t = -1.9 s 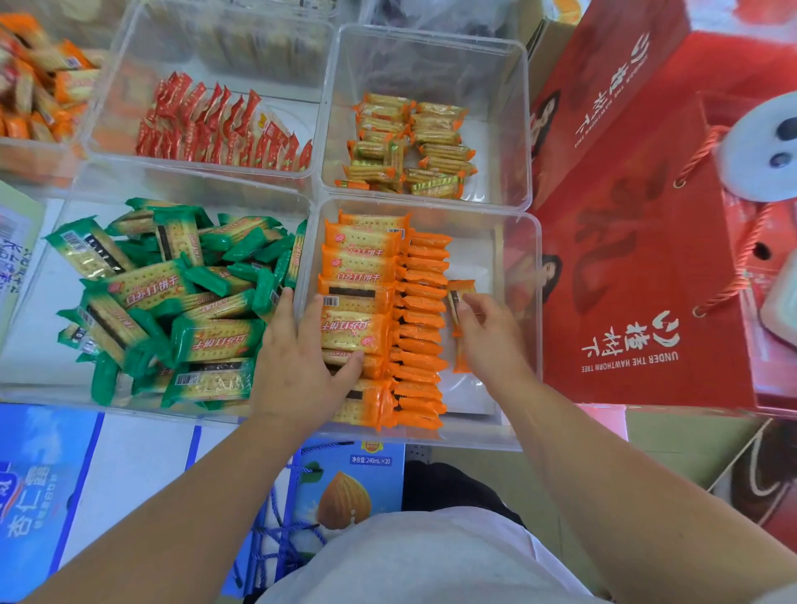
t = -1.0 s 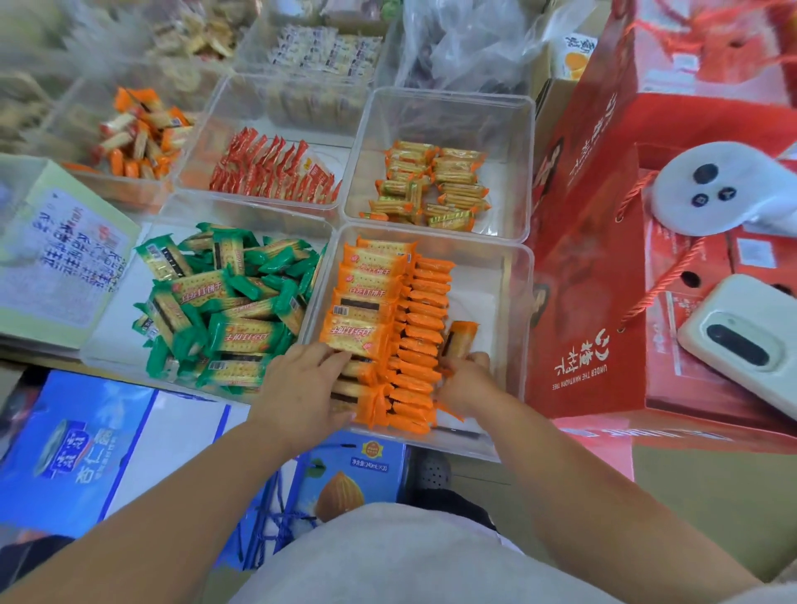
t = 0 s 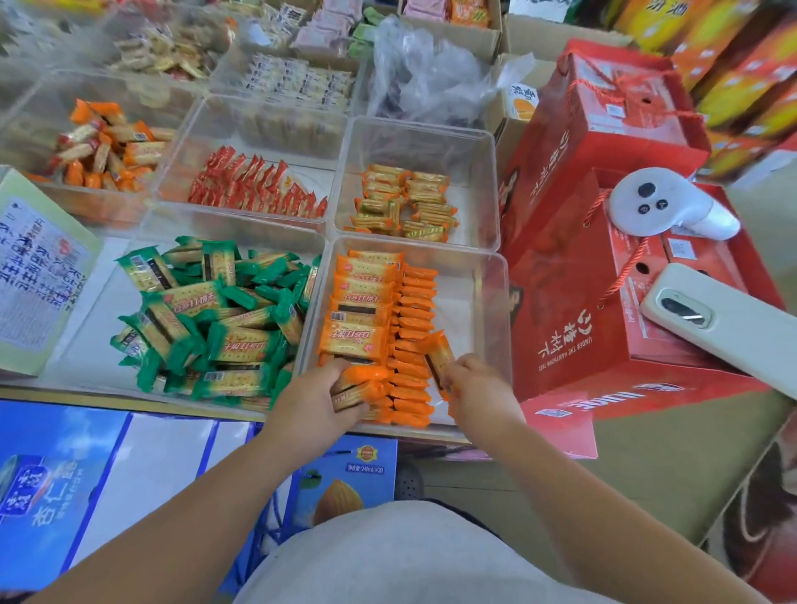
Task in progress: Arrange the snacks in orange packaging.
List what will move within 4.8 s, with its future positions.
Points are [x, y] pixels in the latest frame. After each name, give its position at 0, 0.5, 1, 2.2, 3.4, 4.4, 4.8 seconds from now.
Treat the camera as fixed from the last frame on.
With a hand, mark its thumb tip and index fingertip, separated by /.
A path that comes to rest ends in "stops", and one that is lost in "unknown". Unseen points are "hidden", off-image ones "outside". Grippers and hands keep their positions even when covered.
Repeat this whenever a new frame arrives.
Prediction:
orange cracker packet: [437, 356] [458, 344] [441, 375] [442, 399] hidden hidden hidden
orange cracker packet: [448, 397] [446, 400] [446, 400] hidden [442, 425] hidden hidden
orange cracker packet: [362, 374] [353, 366] [350, 368] [349, 365] [351, 361] [370, 366] [395, 359]
orange cracker packet: [360, 390] [346, 380] [343, 381] [343, 377] [343, 375] [350, 381] [366, 377]
orange cracker packet: [354, 397] [344, 388] [339, 391] [339, 387] [339, 385] [342, 394] [358, 390]
left hand: [370, 402]/[360, 369] [362, 392]/[350, 374] [360, 394]/[351, 364] [359, 394]/[352, 366] [363, 389]/[356, 374] [351, 415]/[362, 373] [379, 421]/[366, 327]
right hand: [461, 400]/[441, 386] [477, 342]/[467, 343] [457, 373]/[440, 365] [446, 407]/[435, 402] [433, 409]/[442, 411] [386, 403]/[399, 366] [403, 373]/[402, 357]

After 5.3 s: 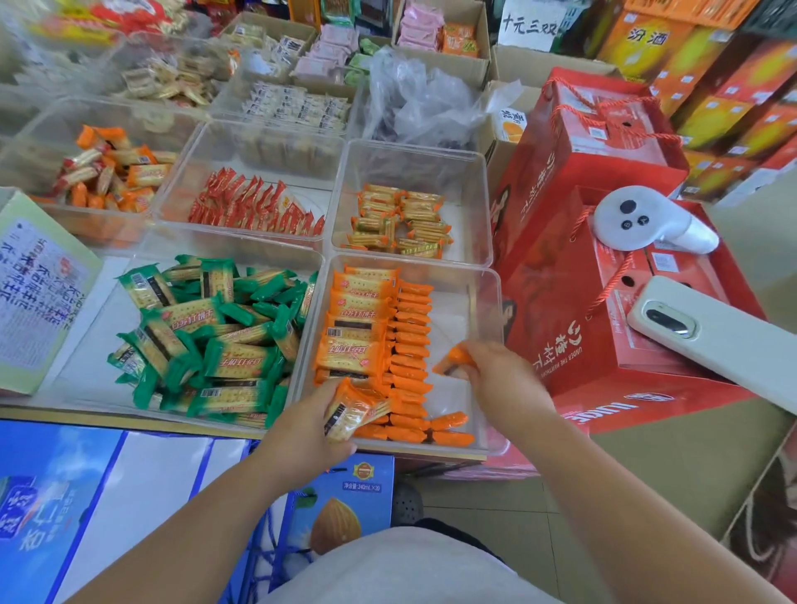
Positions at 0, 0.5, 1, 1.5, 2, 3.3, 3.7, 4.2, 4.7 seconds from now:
orange cracker packet: [455, 360] [437, 411] [429, 413] [434, 412] stops
orange cracker packet: [371, 408] [372, 412] [371, 416] [382, 379] [455, 361] [436, 399] stops
orange cracker packet: [346, 412] [345, 414] [351, 418] [331, 375] [345, 417] [335, 419] [336, 417] [333, 419] [412, 363]
left hand: [357, 445]/[343, 371] [358, 442]/[341, 373] [355, 437]/[360, 378] [367, 397]/[344, 355] [356, 396]/[344, 370] [343, 402]/[336, 385] [344, 400]/[337, 381] [344, 402]/[339, 381] [427, 356]/[416, 325]
right hand: [474, 368]/[450, 363] [437, 412]/[437, 413] [437, 425]/[439, 425] [404, 383]/[397, 368] [473, 366]/[456, 360] [445, 383]/[445, 394] [427, 378]/[418, 408] [430, 369]/[420, 405] [422, 354]/[414, 342]

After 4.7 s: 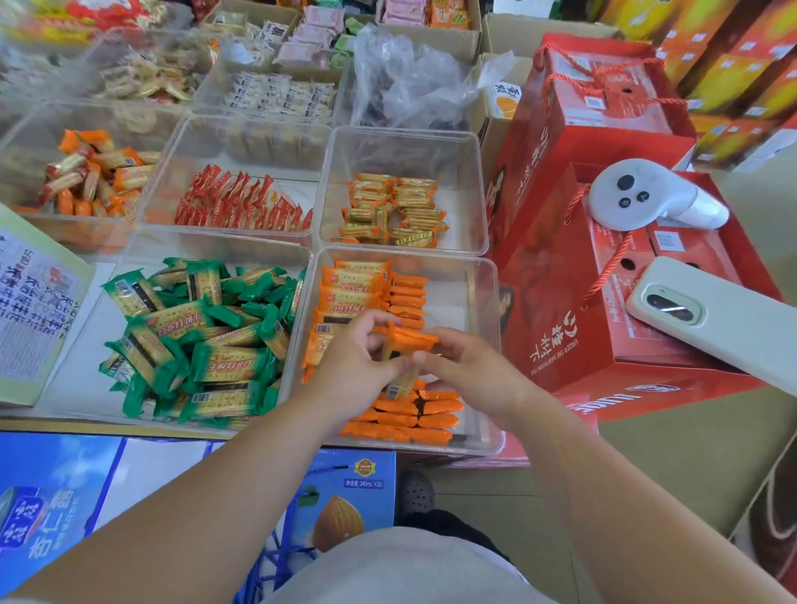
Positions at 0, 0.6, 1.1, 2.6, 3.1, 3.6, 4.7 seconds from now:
orange cracker packet: [401, 361] [430, 380] [432, 379] [429, 358] hidden hidden hidden
bunch of orange cracker packets: [334, 330] [334, 330] [347, 338] [351, 312] [361, 314] [374, 317] [429, 340]
left hand: [417, 353]/[403, 321] [336, 387]/[333, 337] [345, 389]/[346, 346] [352, 357]/[339, 294] [355, 346]/[355, 293] [366, 348]/[363, 318] [357, 370]/[338, 311]
right hand: [411, 351]/[403, 338] [453, 390]/[444, 376] [431, 381]/[432, 359] [427, 364]/[431, 357] [424, 363]/[430, 330] [383, 352]/[396, 297] [421, 339]/[425, 326]

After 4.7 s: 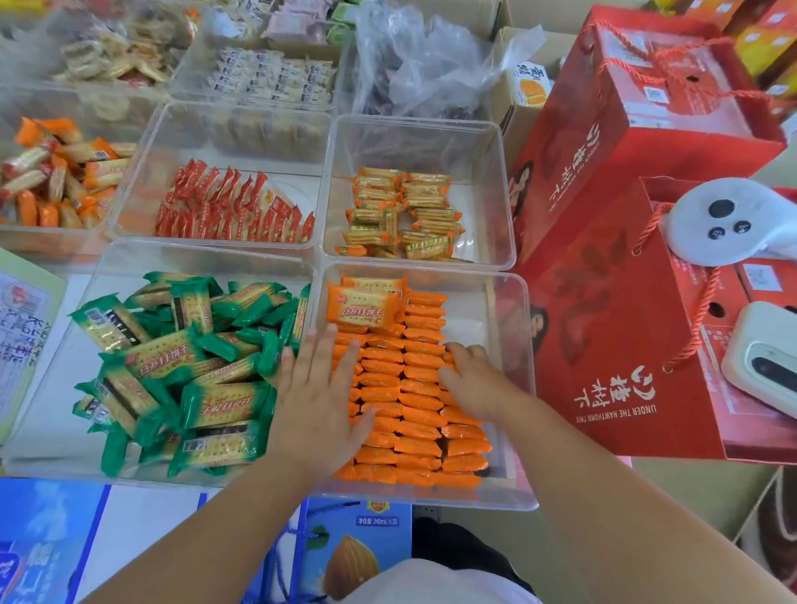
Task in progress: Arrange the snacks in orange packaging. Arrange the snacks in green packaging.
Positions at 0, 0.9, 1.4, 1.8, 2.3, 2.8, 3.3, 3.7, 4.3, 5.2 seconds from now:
bunch of orange cracker packets: [365, 305] [384, 311] [416, 374] [475, 306] [450, 338] [449, 335] hidden hidden hidden hidden
bunch of green cracker packets: [131, 402] [131, 402] [131, 402] [131, 402] [131, 402] [131, 402] [131, 402] [104, 407] [201, 447] outside
left hand: [371, 408]/[349, 340] [374, 329]/[366, 292] [412, 393]/[411, 357] [364, 406]/[334, 342] [360, 410]/[333, 350] [365, 407]/[330, 336] [254, 447]/[235, 395] [179, 457]/[172, 392] [217, 475]/[209, 432] [40, 481]/outside
right hand: [441, 365]/[443, 347] [462, 362]/[461, 337] [406, 392]/[414, 339] [479, 321]/[478, 297] [439, 331]/[440, 322] [441, 332]/[449, 314] [371, 409]/[397, 361] [298, 510]/[316, 462] [346, 515]/[361, 471] [77, 500]/[122, 448]

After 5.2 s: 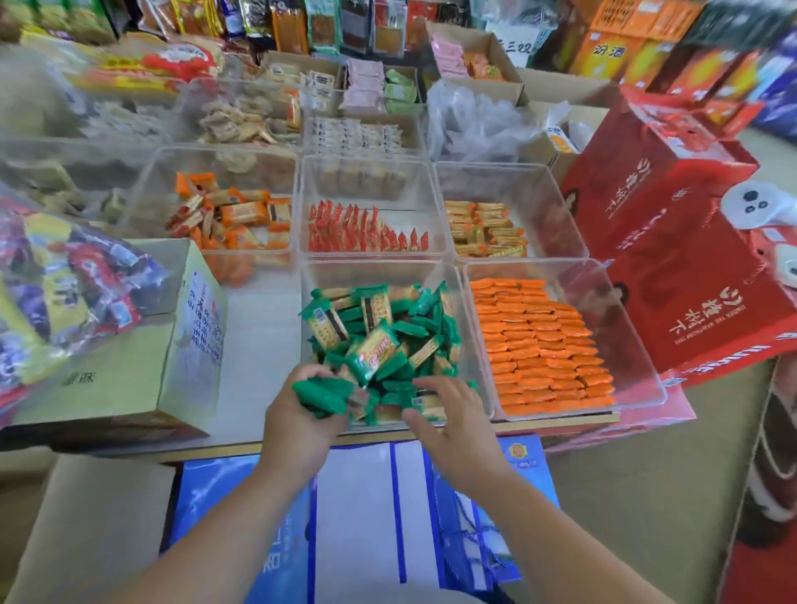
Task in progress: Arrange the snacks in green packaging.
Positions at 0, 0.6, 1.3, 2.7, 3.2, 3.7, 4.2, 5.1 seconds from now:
bunch of green cracker packets: [326, 395] [383, 411] [387, 431] [301, 382] [307, 385] [291, 385] [264, 383] [357, 356]
green cracker packet: [376, 308] [376, 308] [376, 308] [376, 308] [375, 289] [380, 312] [385, 337] [385, 337]
left hand: [352, 410]/[336, 379] [369, 387]/[376, 396] [360, 394]/[372, 374] [310, 382]/[302, 352] [312, 388]/[307, 359] [290, 372]/[287, 360] [264, 374]/[271, 366] [367, 389]/[363, 331]
right hand: [404, 409]/[411, 378] [387, 446]/[393, 402] [385, 392]/[375, 401] [348, 420]/[335, 417] [398, 352]/[376, 355] [357, 362]/[343, 352] [321, 409]/[325, 385] [335, 422]/[331, 410]

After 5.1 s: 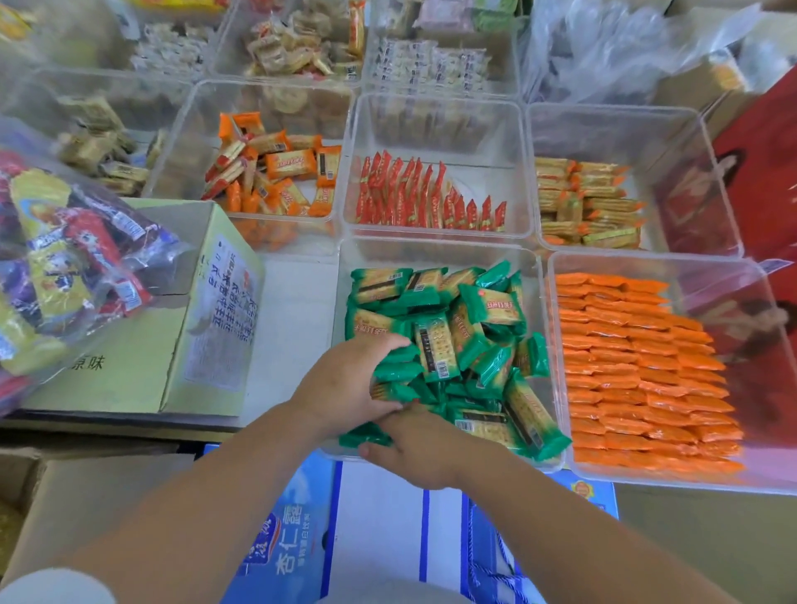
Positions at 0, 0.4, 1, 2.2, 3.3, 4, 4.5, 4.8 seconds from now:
bunch of green cracker packets: [395, 374] [376, 401] [384, 420] stops
green cracker packet: [375, 326] [375, 326] [375, 326] [364, 329] [435, 297] [418, 282] [436, 281] [444, 290]
green cracker packet: [436, 347] [436, 347] [437, 338] hidden [377, 359] stops
left hand: [404, 409]/[407, 338] [373, 420]/[386, 360] [387, 423]/[377, 385] [380, 415]/[379, 382] [380, 406]/[373, 403] [381, 411]/[379, 383] [380, 410]/[380, 387] [378, 410]/[374, 398]
right hand: [361, 446]/[361, 420] [402, 419]/[410, 423] [419, 409]/[415, 379] [363, 346]/[355, 311] [369, 349]/[357, 323] [407, 270]/[409, 253] [459, 276]/[442, 241] [372, 338]/[373, 336]

